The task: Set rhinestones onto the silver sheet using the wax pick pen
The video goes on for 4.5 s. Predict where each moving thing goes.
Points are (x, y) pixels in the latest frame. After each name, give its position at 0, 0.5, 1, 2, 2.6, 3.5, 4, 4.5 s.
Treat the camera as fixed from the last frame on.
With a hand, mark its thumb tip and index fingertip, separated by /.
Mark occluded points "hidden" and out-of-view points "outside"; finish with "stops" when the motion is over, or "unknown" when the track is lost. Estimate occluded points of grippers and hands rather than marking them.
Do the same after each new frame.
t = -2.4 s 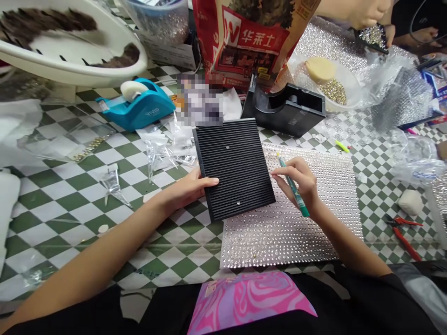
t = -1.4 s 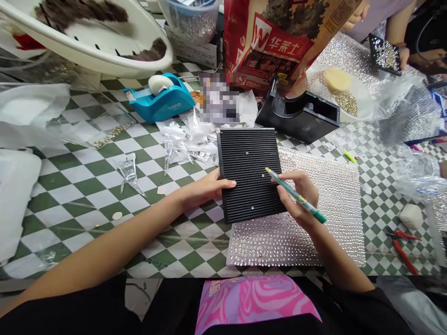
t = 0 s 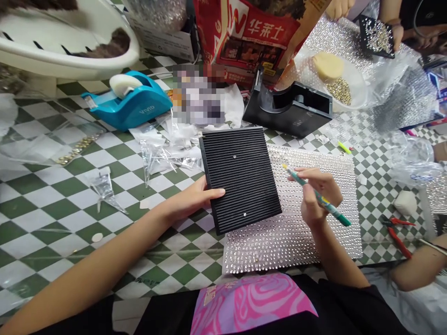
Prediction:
green wax pick pen: (316, 195) (312, 177) (310, 177) (310, 177) (291, 232) (300, 242) (315, 177) (306, 172)
right hand: (303, 185)/(299, 180) (301, 169)/(297, 167) (299, 169)/(294, 167) (299, 164)/(293, 159) (268, 225)/(265, 227) (278, 227)/(270, 236) (299, 169)/(297, 167) (291, 166)/(288, 165)

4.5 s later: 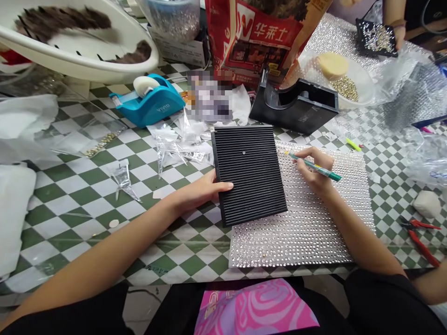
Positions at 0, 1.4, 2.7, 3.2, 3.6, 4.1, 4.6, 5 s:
green wax pick pen: (314, 166) (283, 166) (261, 158) (262, 156) (263, 154) (323, 163) (313, 163) (313, 164)
right hand: (298, 161)/(294, 160) (263, 161)/(258, 158) (246, 152)/(243, 159) (246, 153)/(245, 158) (251, 151)/(249, 155) (310, 158)/(308, 159) (300, 159)/(297, 160) (301, 158)/(297, 158)

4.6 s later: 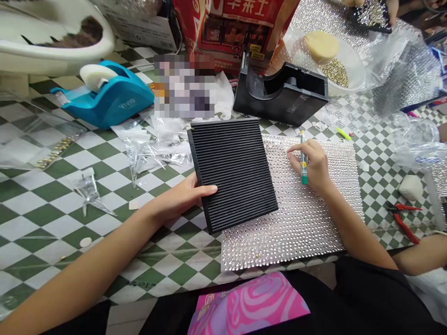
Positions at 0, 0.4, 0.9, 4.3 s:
black grooved tray: (233, 174) (233, 175) (224, 169) (187, 220)
green wax pick pen: (304, 157) (304, 158) (313, 162) (237, 110)
left hand: (225, 188)/(226, 172) (223, 186)/(224, 174) (216, 189)/(214, 170) unknown
right hand: (290, 153)/(288, 154) (291, 153)/(287, 153) (303, 149)/(292, 143) (216, 118)/(215, 114)

